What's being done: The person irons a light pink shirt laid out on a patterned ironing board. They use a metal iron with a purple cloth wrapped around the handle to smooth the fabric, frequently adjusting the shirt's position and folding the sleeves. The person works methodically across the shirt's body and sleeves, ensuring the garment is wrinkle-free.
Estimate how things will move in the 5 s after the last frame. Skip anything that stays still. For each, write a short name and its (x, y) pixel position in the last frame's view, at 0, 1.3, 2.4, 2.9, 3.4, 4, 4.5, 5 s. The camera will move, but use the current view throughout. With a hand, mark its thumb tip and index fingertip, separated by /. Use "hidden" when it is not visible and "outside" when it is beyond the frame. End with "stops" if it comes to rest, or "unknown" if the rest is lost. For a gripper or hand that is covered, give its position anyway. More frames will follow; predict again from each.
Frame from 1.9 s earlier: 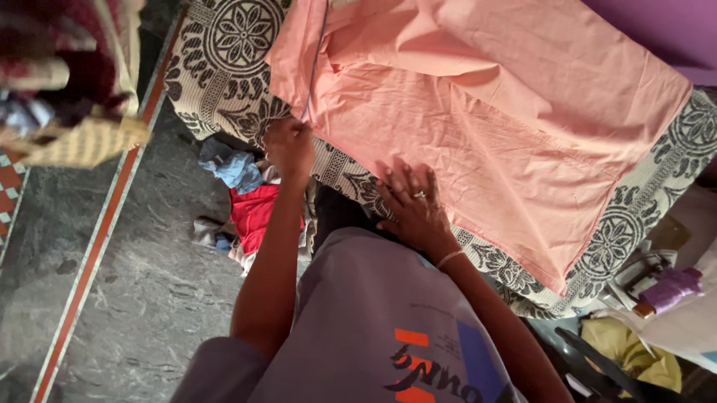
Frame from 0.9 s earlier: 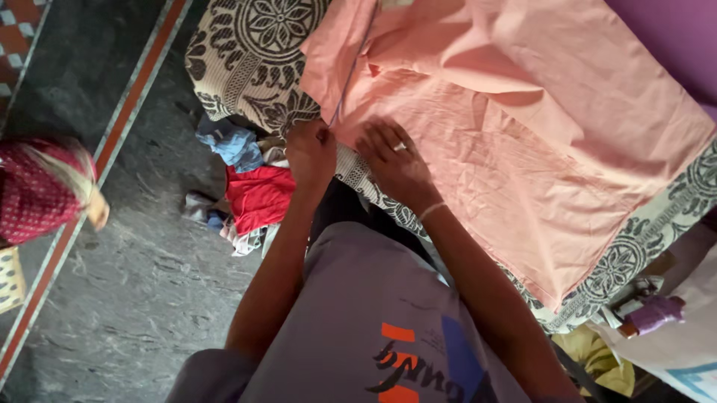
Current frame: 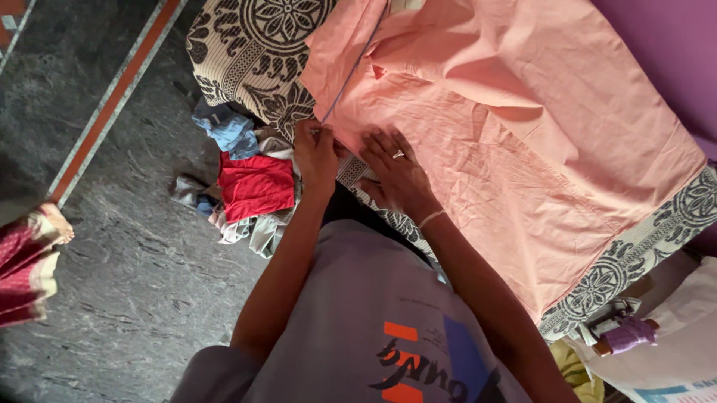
light pink shirt: (504, 125) (500, 121) (494, 126) (492, 124) (491, 125) (491, 123) (480, 119) (482, 117)
left hand: (327, 127)/(324, 127) (353, 142)/(333, 121) (342, 148)/(336, 147) (350, 155)/(339, 145) (365, 165)/(354, 142) (369, 168)/(351, 143) (354, 167)/(341, 138) (338, 143)/(314, 118)
right hand: (358, 185)/(364, 148) (373, 166)/(358, 149) (370, 165)/(359, 151) (371, 165)/(363, 153) (375, 160)/(371, 155) (377, 165)/(369, 156) (374, 185)/(360, 155) (370, 187)/(358, 154)

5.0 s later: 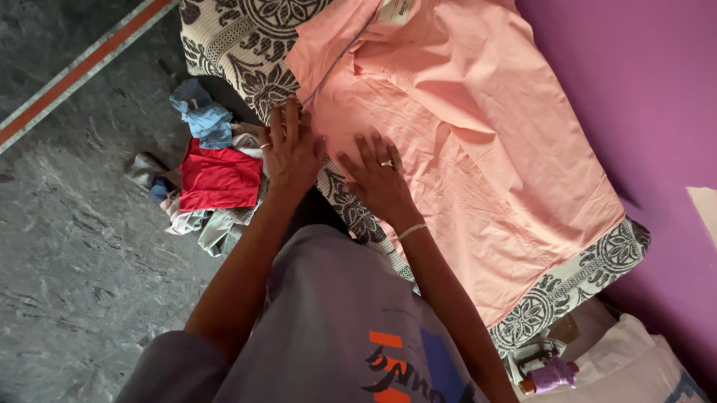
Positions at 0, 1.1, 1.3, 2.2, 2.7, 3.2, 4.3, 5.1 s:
light pink shirt: (459, 139) (451, 138) (448, 136) (420, 115) (417, 117) (418, 119) (421, 122) (419, 116)
left hand: (322, 138)/(304, 107) (328, 146)/(304, 99) (313, 139)/(297, 94) (308, 146)/(294, 137) (325, 161)/(325, 163) (331, 158)/(329, 158) (332, 159)/(327, 164) (325, 158)/(319, 163)
right hand: (346, 187)/(340, 152) (334, 203)/(337, 161) (332, 201)/(337, 161) (329, 167)/(327, 158) (329, 163)/(328, 155) (332, 161)/(331, 149) (329, 163)/(329, 153) (329, 170)/(320, 157)

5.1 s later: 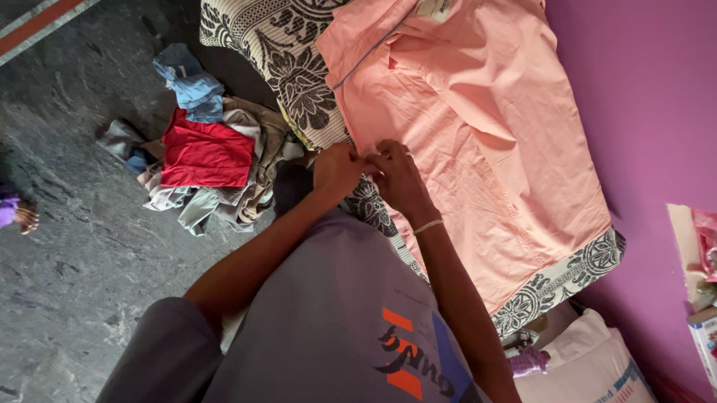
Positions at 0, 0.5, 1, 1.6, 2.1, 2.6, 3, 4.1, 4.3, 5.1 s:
light pink shirt: (468, 132) (468, 133) (467, 129) (466, 130) (465, 127) (465, 125) (467, 128) (469, 147) (469, 143) (475, 144)
left hand: (364, 160)/(357, 164) (356, 145)/(360, 149) (336, 97)/(329, 99) (332, 96)/(331, 97) (325, 92)/(325, 90) (350, 122)/(355, 106) (357, 135)/(357, 108) (375, 173)/(348, 98) (375, 171)/(346, 98) (360, 156)/(350, 97)
right hand: (373, 175)/(368, 161) (373, 177)/(364, 155) (370, 175)/(359, 152) (373, 175)/(353, 143) (368, 171)/(341, 123) (369, 156)/(354, 136) (368, 179)/(362, 137) (387, 204)/(433, 159) (402, 169)/(396, 160) (368, 175)/(354, 141)

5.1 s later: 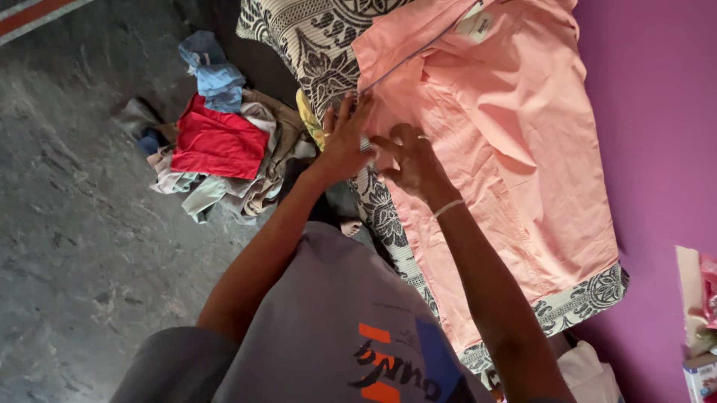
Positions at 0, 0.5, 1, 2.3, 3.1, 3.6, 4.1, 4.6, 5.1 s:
light pink shirt: (493, 154) (490, 159) (490, 156) (490, 175) (491, 187) (494, 203) stops
metal iron with purple cloth on handle: (524, 377) (524, 377) (524, 377) (524, 377) (524, 377) (524, 377) (522, 375) (527, 381) (631, 398)
left hand: (378, 155)/(375, 95) (364, 139)/(362, 98) (410, 133)/(415, 94) (400, 142)/(411, 88) (403, 140)/(409, 88) (397, 131)/(408, 85) (380, 119)/(395, 79) (403, 140)/(412, 90) (410, 136)/(412, 83)
right hand: (384, 175)/(374, 140) (383, 180)/(388, 145) (378, 178)/(386, 146) (387, 211)/(428, 188) (433, 270)/(469, 264) outside (510, 376)/(510, 384) (517, 378)/(521, 380) outside

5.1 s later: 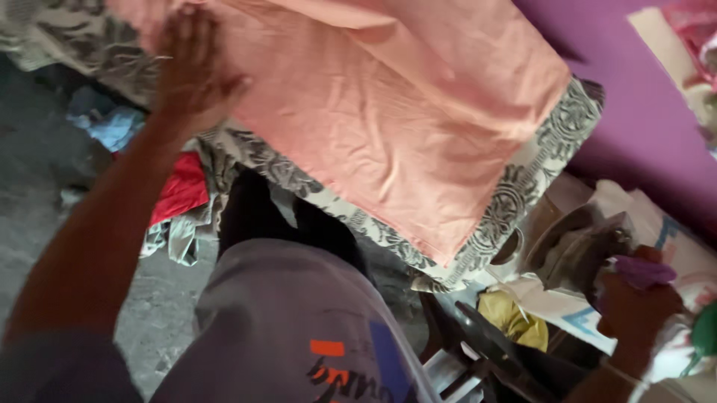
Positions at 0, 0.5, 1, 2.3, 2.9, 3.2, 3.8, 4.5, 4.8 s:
light pink shirt: (375, 95) (375, 95) (375, 95) (274, 41) (256, 40) (264, 41) (260, 33) (227, 28) (219, 31)
metal iron with purple cloth on handle: (594, 257) (345, 133) (287, 144) (294, 158) (282, 154) (280, 152) (276, 140) (253, 125) (242, 118)
left hand: (247, 82)/(210, 18) (253, 82)/(222, 19) (243, 81)/(215, 26) (187, 60)/(129, 17) (170, 48)/outside (181, 48)/(135, 2) (187, 49)/(145, 1) (171, 49)/(141, 7) (174, 46)/(141, 5)
right hand: (603, 275)/(619, 264) (360, 149)/(376, 127) (303, 161)/(320, 138) (307, 176)/(317, 150) (296, 170)/(307, 147) (295, 167)/(305, 147) (290, 153)/(305, 140) (261, 136)/(281, 111) (250, 127)/(266, 100)

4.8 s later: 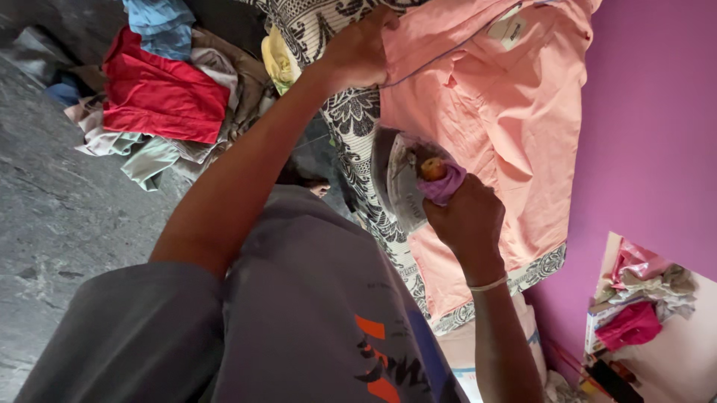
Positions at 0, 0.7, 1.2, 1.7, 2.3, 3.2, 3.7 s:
metal iron with purple cloth on handle: (416, 179) (417, 176) (411, 159) (414, 146) (410, 166) (411, 174) (408, 154)
left hand: (387, 70)/(393, 22) (382, 62)/(398, 26) (378, 63)/(388, 19) (380, 28)/(381, 28) (369, 24)/(380, 7) (391, 31)/(381, 34) (379, 54)/(377, 33)
right hand: (428, 198)/(456, 190) (427, 191)/(448, 184) (426, 175)/(446, 163) (428, 166)/(446, 156) (424, 185)/(443, 174) (423, 197)/(445, 193) (423, 178)/(449, 176)

